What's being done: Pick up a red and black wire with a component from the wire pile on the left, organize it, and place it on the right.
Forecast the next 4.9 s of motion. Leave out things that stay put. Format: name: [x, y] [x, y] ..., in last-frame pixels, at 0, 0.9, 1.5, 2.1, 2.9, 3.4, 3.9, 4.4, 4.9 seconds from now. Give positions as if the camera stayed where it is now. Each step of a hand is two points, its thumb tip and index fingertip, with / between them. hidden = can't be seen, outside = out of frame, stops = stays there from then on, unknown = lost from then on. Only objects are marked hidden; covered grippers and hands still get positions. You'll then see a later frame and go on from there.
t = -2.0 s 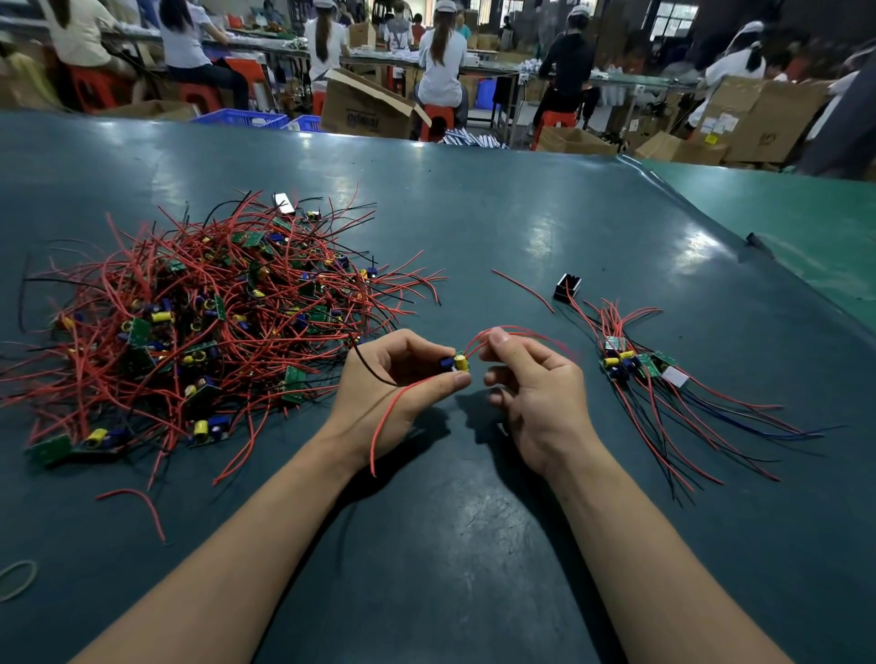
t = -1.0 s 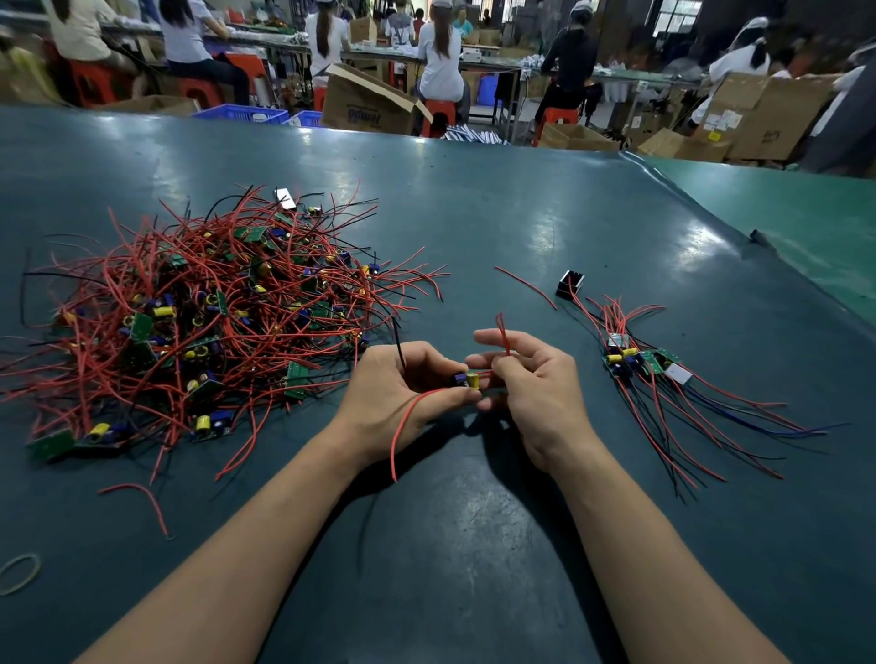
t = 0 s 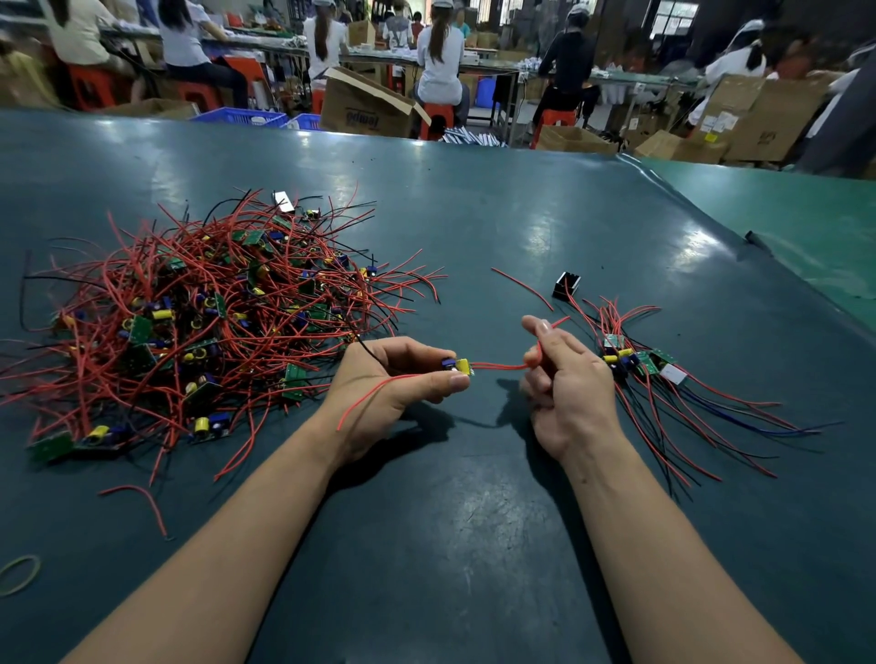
small circuit board with red and black wires: [458, 366] [442, 341] [450, 352] [423, 326] [452, 383] [449, 385] [460, 397] [457, 403] [452, 415]
left hand: [465, 385]/[457, 365] [448, 357]/[434, 345] [459, 370]/[442, 358] [435, 346]/[415, 334] [468, 360]/[476, 383] [455, 357]/[461, 376] [463, 370]/[477, 386] [464, 374]/[474, 399] [473, 387]/[475, 418]
right hand: [534, 323]/[521, 321] [500, 326]/[482, 335] [485, 334]/[478, 332] [600, 320]/[591, 327] [463, 357]/[456, 378] [461, 347]/[451, 369] [468, 341]/[449, 357] [464, 361]/[450, 365] [533, 315]/[527, 331]

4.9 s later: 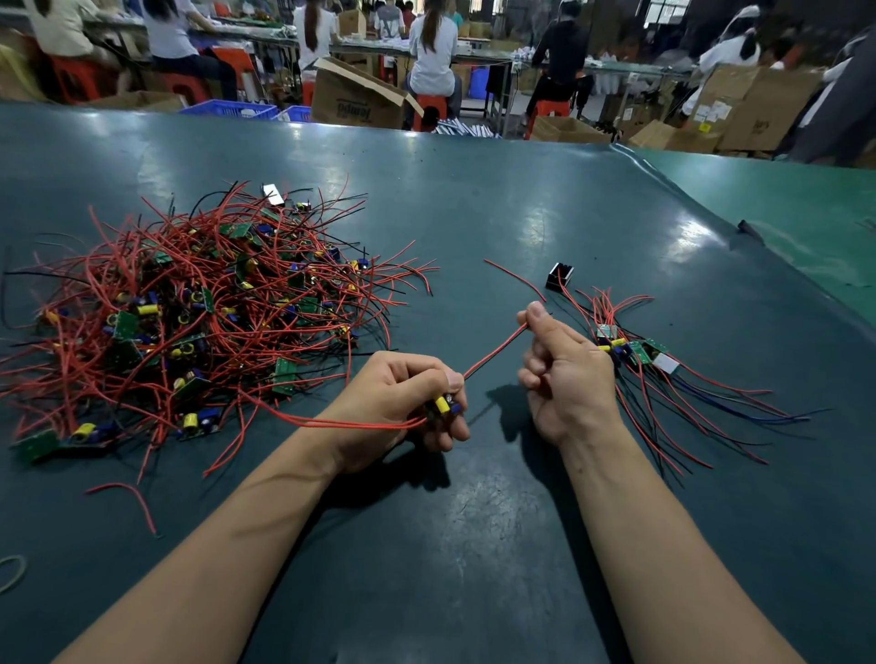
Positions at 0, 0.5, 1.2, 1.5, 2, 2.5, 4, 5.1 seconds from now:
small circuit board with red and black wires: [443, 407] [431, 399] [430, 386] [439, 403] [431, 394] [474, 338] [650, 348] [650, 348]
left hand: [463, 379]/[465, 409] [450, 376]/[452, 403] [437, 358]/[445, 387] [450, 373]/[457, 403] [443, 365]/[455, 389] [392, 304]/[420, 312] [332, 313]/[321, 312] [334, 294]/[324, 280]
right hand: [525, 306]/[518, 322] [511, 318]/[510, 320] [489, 325]/[473, 340] [473, 347]/[455, 351] [553, 296]/[526, 314] [476, 319]/[462, 348] [528, 308]/[511, 316] [490, 323]/[478, 317]

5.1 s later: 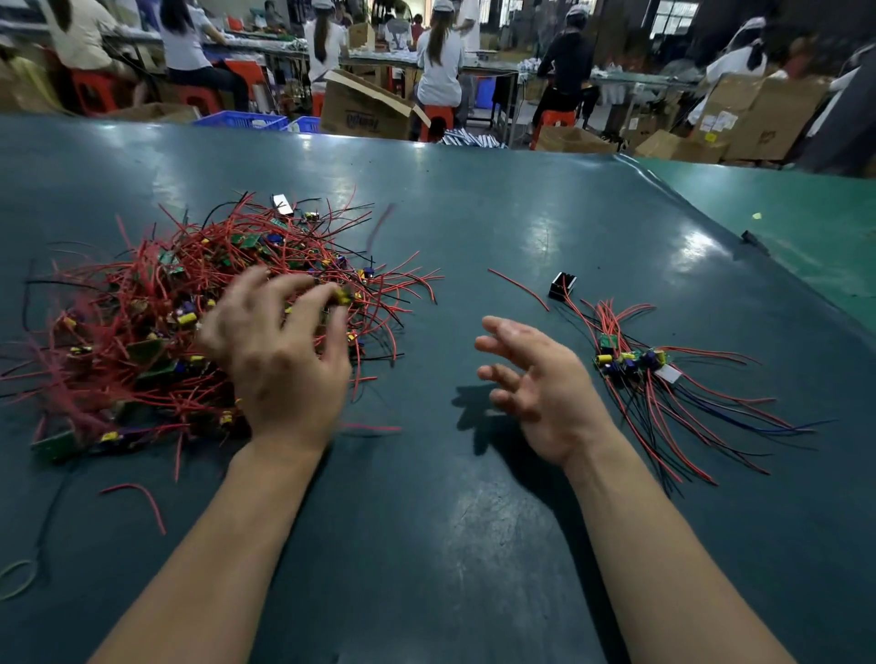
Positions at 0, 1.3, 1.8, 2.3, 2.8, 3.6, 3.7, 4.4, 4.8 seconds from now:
small circuit board with red and black wires: [341, 296] [439, 344] [452, 355] [438, 349] [436, 348] [406, 330] [426, 350] [448, 406] [446, 412]
left hand: [340, 303]/[332, 289] [439, 345]/[435, 335] [455, 369]/[454, 351] [437, 352]/[437, 344] [437, 350]/[437, 344] [410, 333]/[426, 309] [425, 350]/[447, 343] [461, 378]/[481, 405] [462, 386]/[478, 412]
right hand: [492, 332]/[481, 326] [482, 330]/[476, 333] [460, 339]/[455, 355] [511, 318]/[498, 331] [552, 315]/[536, 328] [553, 304]/[500, 329] [491, 317]/[461, 342] [484, 330]/[474, 352] [501, 323]/[490, 340]

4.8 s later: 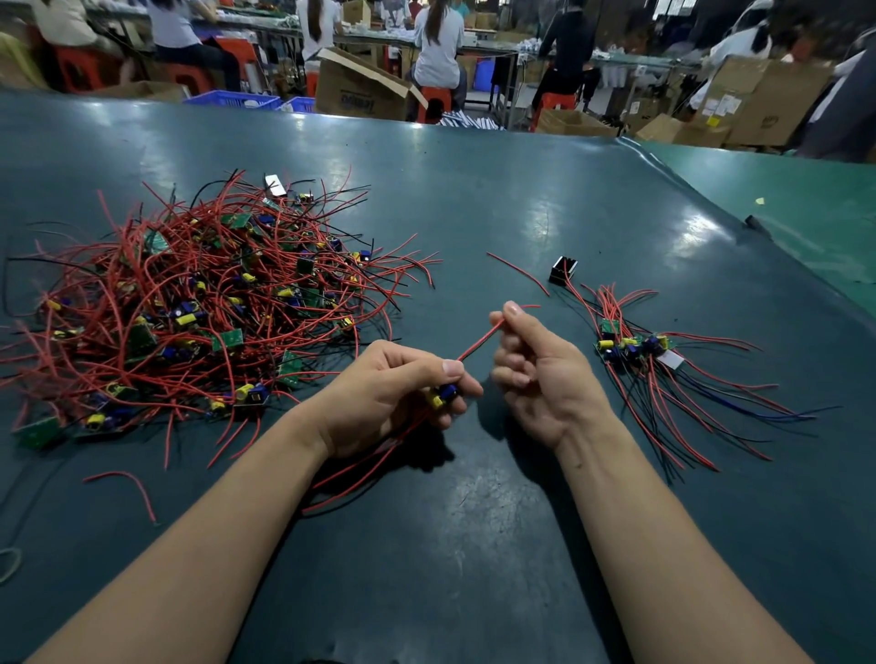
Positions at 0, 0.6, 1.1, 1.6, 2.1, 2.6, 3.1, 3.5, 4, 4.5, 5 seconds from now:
small circuit board with red and black wires: [443, 396] [443, 397] [444, 403] [440, 382] [445, 395] [453, 358] [429, 316] [440, 322] [404, 294] [503, 307] [638, 364]
left hand: [460, 369]/[477, 396] [470, 375]/[476, 401] [463, 377]/[477, 404] [453, 355]/[474, 380] [462, 370]/[479, 398] [465, 363]/[485, 347] [445, 337]/[427, 309] [455, 341]/[441, 317] [413, 304]/[405, 293] [443, 301]/[451, 309] [352, 282]/[357, 290]
right hand: [500, 305]/[489, 322] [531, 305]/[542, 327] [537, 304]/[538, 323] [462, 335]/[457, 351] [529, 302]/[527, 314] [528, 300]/[507, 311] [458, 329]/[437, 319] [506, 301]/[512, 312] [538, 297]/[518, 307] [483, 292]/[463, 334] [563, 294]/[547, 310]

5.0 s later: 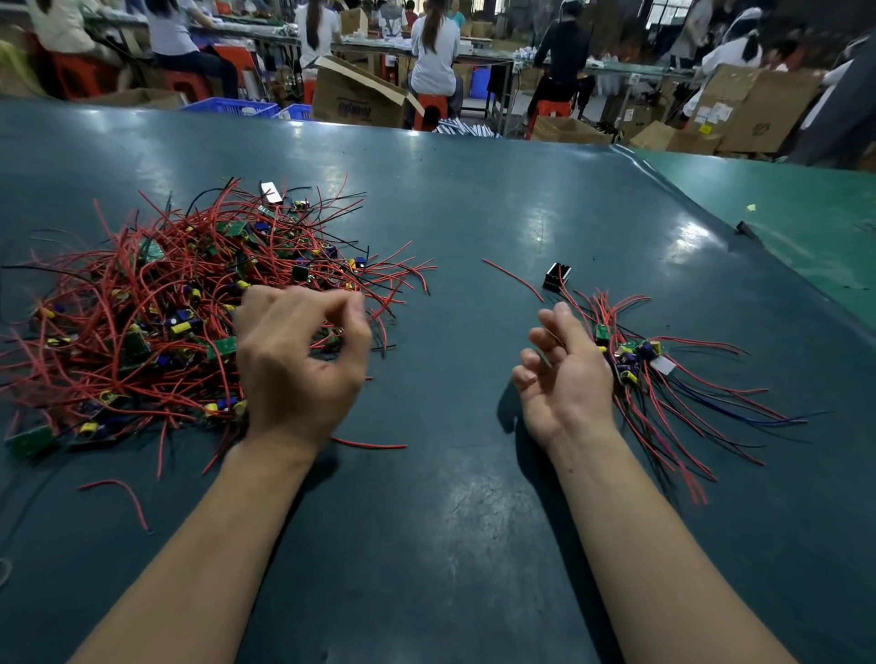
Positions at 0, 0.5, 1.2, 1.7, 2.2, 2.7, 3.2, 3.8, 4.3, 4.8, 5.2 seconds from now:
small circuit board with red and black wires: hidden hidden hidden hidden hidden [298, 288] [390, 308] [478, 326] [478, 322] [504, 309] [500, 313]
left hand: [346, 291]/[351, 299] [286, 321]/[276, 319] [300, 318]/[273, 317] [299, 326]/[276, 322] [301, 329]/[303, 296] [297, 293]/[281, 287] [389, 308]/[388, 300] [404, 318]/[390, 275] [409, 328]/[404, 303] [407, 298]/[429, 311] [402, 314]/[322, 276]
right hand: [556, 302]/[540, 318] [532, 310]/[513, 328] [511, 315]/[496, 338] [512, 315]/[495, 337] [513, 315]/[498, 337] [512, 314]/[496, 336] [482, 316]/[469, 326] [488, 329]/[502, 311] [489, 332]/[500, 284] [507, 317]/[524, 306] [511, 317]/[538, 315]

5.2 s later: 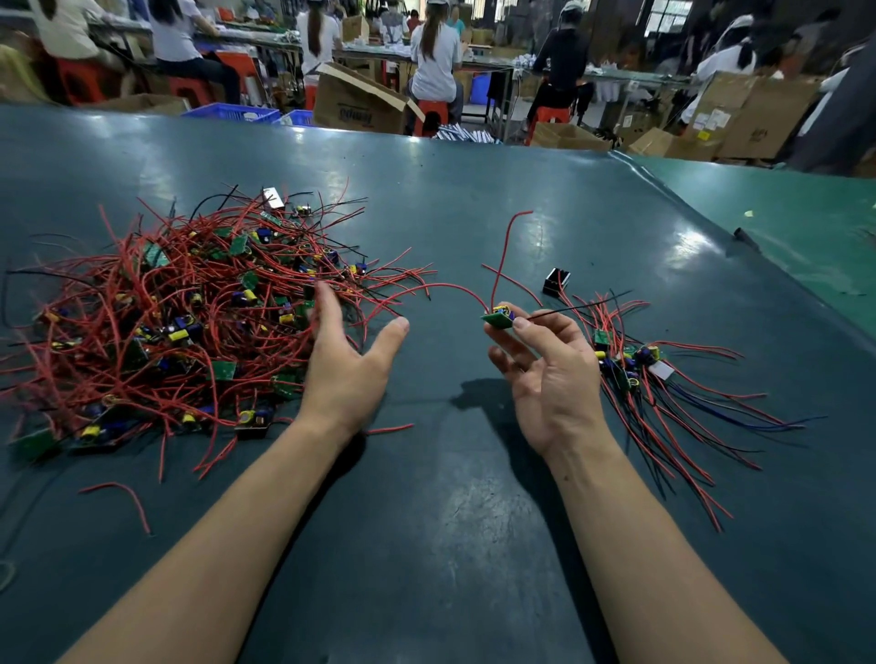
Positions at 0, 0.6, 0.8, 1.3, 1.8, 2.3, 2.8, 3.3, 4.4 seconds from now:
small circuit board with red and black wires: [500, 318] [467, 329] [437, 333] [439, 333] [446, 338] [445, 339] [440, 334] [387, 303] [427, 407]
left hand: [403, 318]/[323, 281] [479, 395]/[460, 331] [442, 337]/[435, 329] [444, 346]/[444, 317] [449, 349]/[450, 322] [444, 348]/[450, 333] [436, 340]/[444, 327] [366, 292]/[382, 301] [463, 371]/[455, 414]
right hand: [511, 322]/[537, 320] [481, 322]/[500, 325] [450, 341]/[469, 332] [476, 326]/[479, 311] [467, 329]/[460, 331] [531, 308]/[535, 318] [558, 314]/[561, 309] [478, 343]/[479, 338] [460, 343]/[446, 346]

